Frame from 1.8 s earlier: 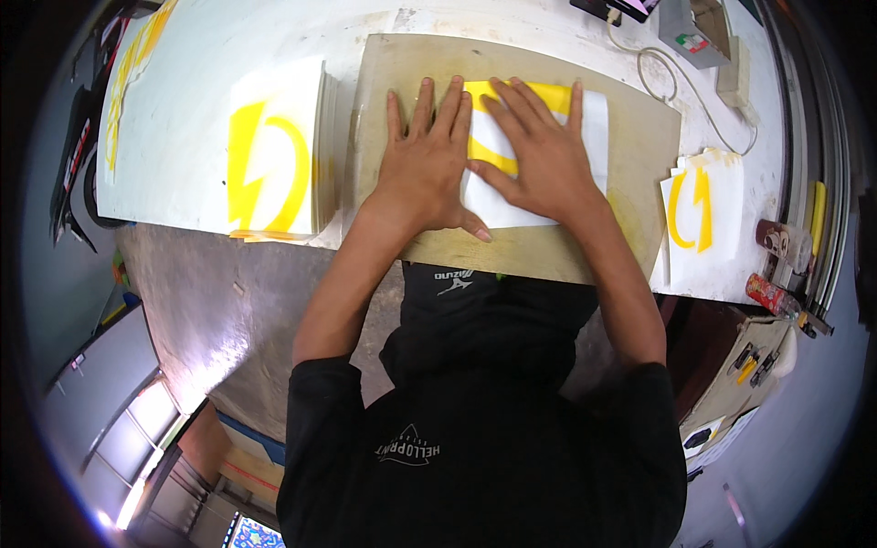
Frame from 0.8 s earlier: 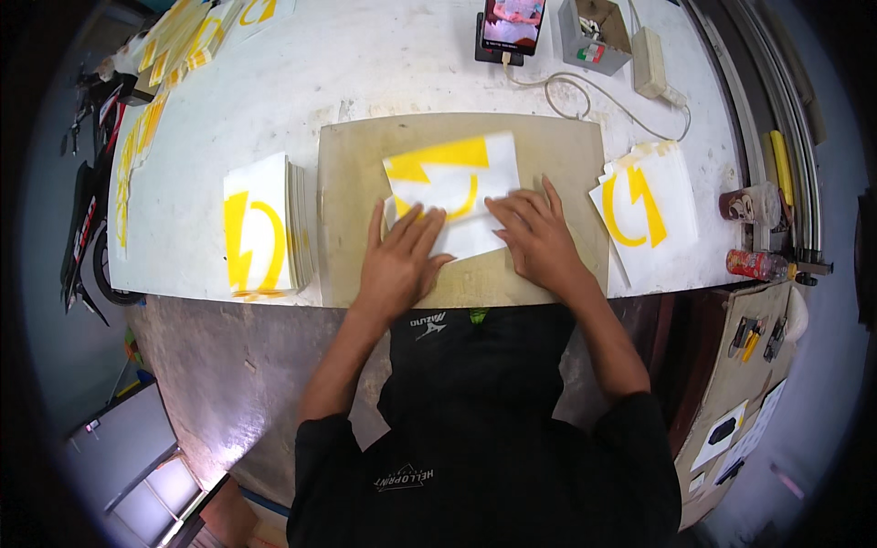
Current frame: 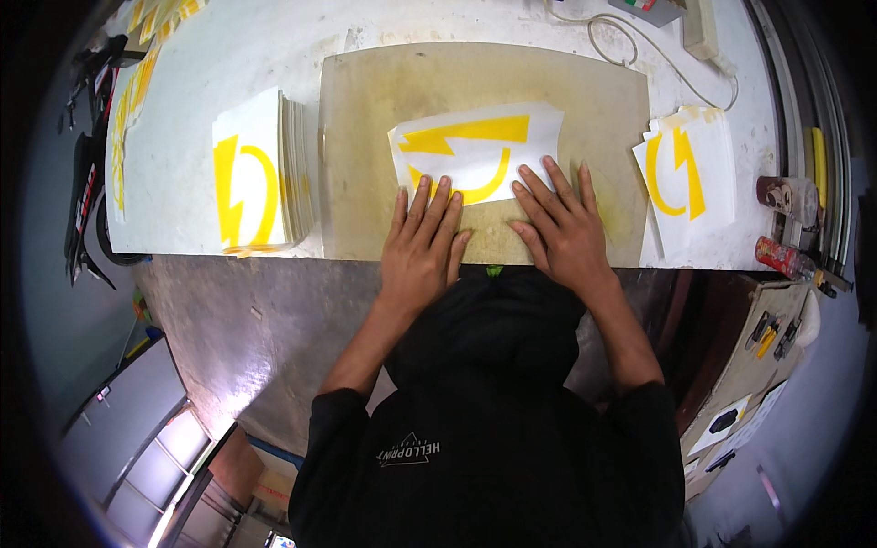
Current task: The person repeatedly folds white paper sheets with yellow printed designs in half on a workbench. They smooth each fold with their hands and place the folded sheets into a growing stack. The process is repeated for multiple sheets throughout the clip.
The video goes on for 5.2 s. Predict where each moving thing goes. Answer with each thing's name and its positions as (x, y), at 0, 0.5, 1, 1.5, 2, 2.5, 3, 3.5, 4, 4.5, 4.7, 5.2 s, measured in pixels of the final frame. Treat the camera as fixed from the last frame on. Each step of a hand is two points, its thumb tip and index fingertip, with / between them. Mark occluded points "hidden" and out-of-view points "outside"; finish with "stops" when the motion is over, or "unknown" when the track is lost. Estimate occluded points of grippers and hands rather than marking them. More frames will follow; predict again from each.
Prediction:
white paper sheet with yellow logo: (476, 155) (474, 156) (473, 155) (472, 156) (477, 156) (479, 165) (479, 173) (478, 171) (484, 169) (475, 172) (496, 170) (504, 168)
translucent yellow plastic scraper: (590, 193) (590, 193) (590, 193) (590, 193) hidden hidden hidden hidden (507, 185) (538, 111) (551, 132) (521, 198)
right hand: (514, 225)/(515, 187) (514, 224)/(514, 186) (514, 223)/(514, 185) (509, 195)/(506, 176) (553, 189)/(547, 169) (527, 182)/(538, 138) (480, 132)/(476, 114) (538, 185)/(560, 132) (536, 222)/(548, 206) (541, 149)/(544, 120) (570, 165)/(575, 140) (487, 228)/(471, 212)

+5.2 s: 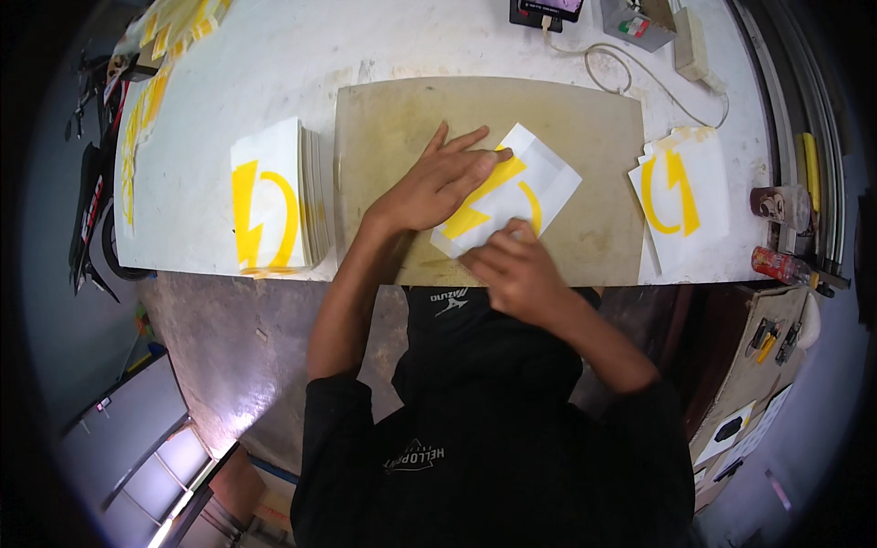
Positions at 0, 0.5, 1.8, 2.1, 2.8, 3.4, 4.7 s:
white paper sheet with yellow logo: (507, 196) (486, 200) (473, 171) (299, 146) (264, 199) stops
white paper sheet with yellow logo: (682, 200) (682, 200) (682, 200) (680, 196) (667, 188) (503, 220) (505, 243)
translucent yellow plastic scraper: (526, 224) (499, 280) (591, 232) stops
left hand: (493, 169)/(503, 157) (481, 226)/(476, 179) (492, 238)/(495, 226) (257, 233)/(233, 220) (363, 309)/(337, 275) (421, 234)/(434, 230) (422, 223)/(423, 212)
right hand: (492, 253)/(477, 238) (526, 305)/(515, 296) (619, 234)/(636, 216) (655, 231)/(675, 213) (658, 238)/(663, 224) (562, 223)/(572, 185) (568, 242)/(537, 217)

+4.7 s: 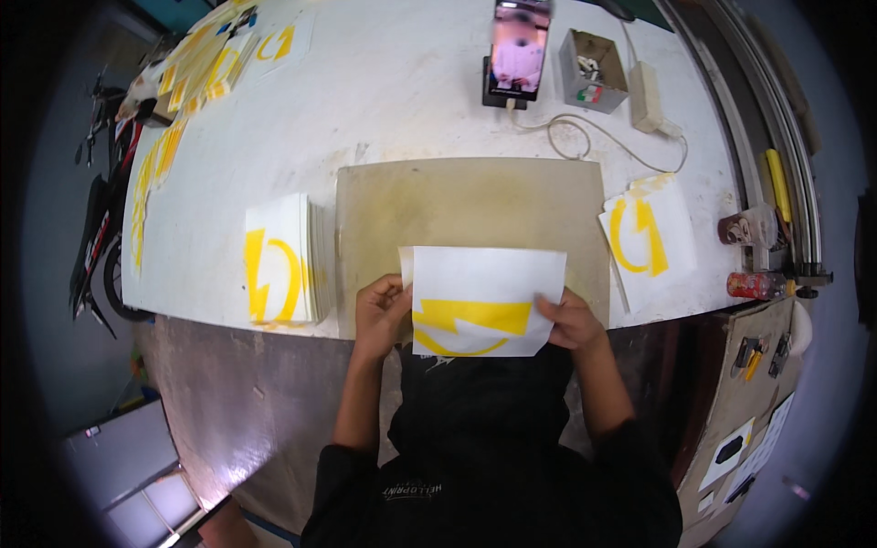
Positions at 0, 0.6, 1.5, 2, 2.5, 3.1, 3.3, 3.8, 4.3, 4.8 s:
white paper sheet with yellow logo: (482, 301) (469, 292) (464, 253) (463, 260) (463, 267) (492, 261) (487, 256) stops
left hand: (412, 287)/(413, 278) (419, 273)/(436, 265) (424, 291)/(394, 259) (453, 312)/(457, 291) (451, 345)/(438, 311) (473, 346)/(461, 309) (477, 347)/(465, 308) (472, 338)/(466, 307) (450, 316)/(443, 239) (443, 322)/(435, 210)
right hand: (537, 297)/(511, 278) (526, 249)/(503, 254) (511, 277)/(514, 267) (501, 310)/(502, 292) (473, 335)/(470, 309) (459, 304)/(455, 270) (455, 278)/(451, 237) (454, 270)/(453, 227) (449, 269)/(448, 230) (501, 253)/(528, 207)

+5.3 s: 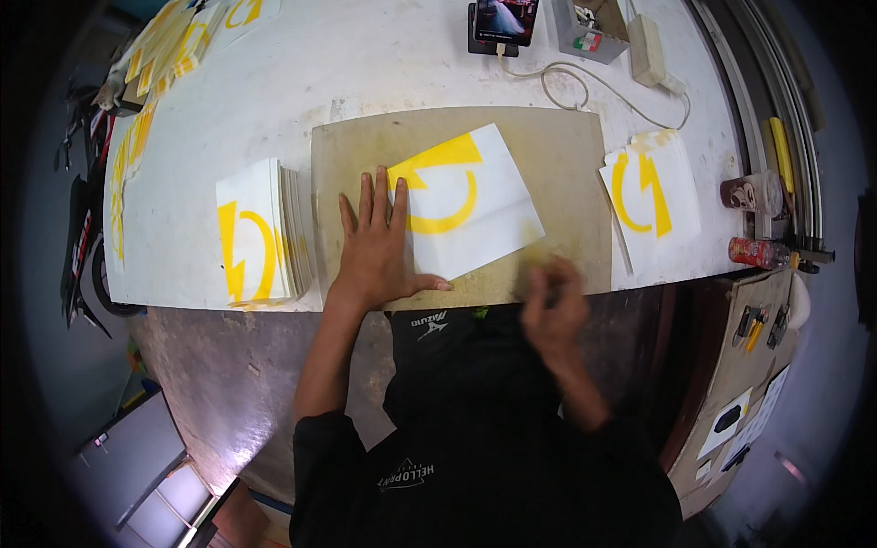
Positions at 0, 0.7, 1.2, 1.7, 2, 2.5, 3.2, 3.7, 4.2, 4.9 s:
translucent yellow plastic scraper: (529, 253) (539, 188) (543, 144) stops
left hand: (444, 288)/(396, 180) (448, 287)/(393, 175) (441, 272)/(412, 184) (422, 249)/(434, 231) (439, 276)/(442, 252) (446, 284)/(443, 258) (445, 283)/(441, 260) (450, 258)/(450, 238) (420, 264)/(421, 244) (449, 248)/(441, 214)
right hand: (530, 274)/(542, 262) (446, 207)/(435, 182) (514, 226)/(507, 185) (508, 240)/(496, 223) (505, 263)/(500, 244) (502, 271)/(500, 249) (504, 271)/(500, 250) (492, 254)/(486, 236) (504, 249)/(498, 230) (444, 180)/(446, 166)

